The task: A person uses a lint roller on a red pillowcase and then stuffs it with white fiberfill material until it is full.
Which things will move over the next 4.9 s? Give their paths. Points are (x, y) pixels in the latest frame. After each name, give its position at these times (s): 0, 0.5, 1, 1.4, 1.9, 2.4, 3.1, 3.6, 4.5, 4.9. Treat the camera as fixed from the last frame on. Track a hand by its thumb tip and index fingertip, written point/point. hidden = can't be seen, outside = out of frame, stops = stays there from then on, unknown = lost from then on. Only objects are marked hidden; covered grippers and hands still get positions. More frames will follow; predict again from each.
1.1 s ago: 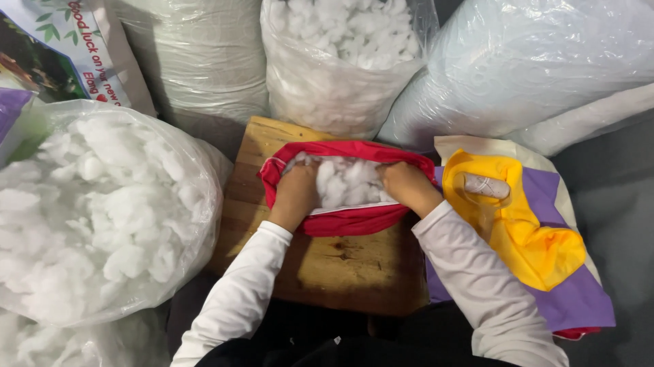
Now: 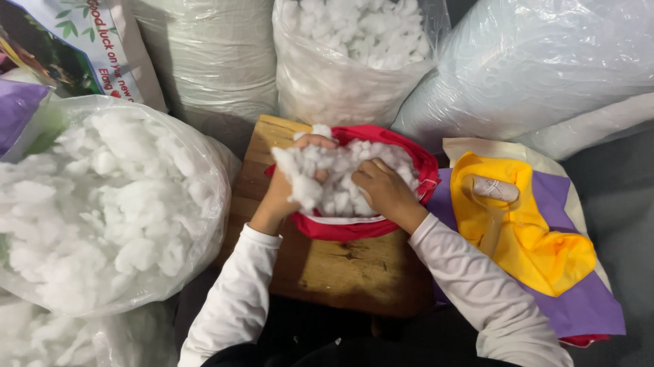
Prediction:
clump of white fiberfill: (304, 169) (307, 165) (332, 169) (344, 171) (349, 187) (353, 186) (359, 180) (358, 164) (350, 156) (364, 174)
left hand: (331, 169)/(334, 140) (326, 146)/(325, 129) (344, 156)/(349, 135) (350, 184)/(351, 156) (317, 188)/(318, 173) (349, 188)/(354, 179) (306, 181)/(286, 145) (291, 158)/(282, 131) (274, 146)/(278, 137) (338, 174)/(337, 162)
right hand: (360, 187)/(357, 184) (363, 187)/(360, 171) (351, 189)/(349, 171) (364, 195)/(360, 183) (378, 182)/(378, 163) (367, 192)/(360, 175) (418, 205)/(414, 197) (405, 199)/(411, 207) (437, 156)/(435, 144) (412, 161)/(406, 150)

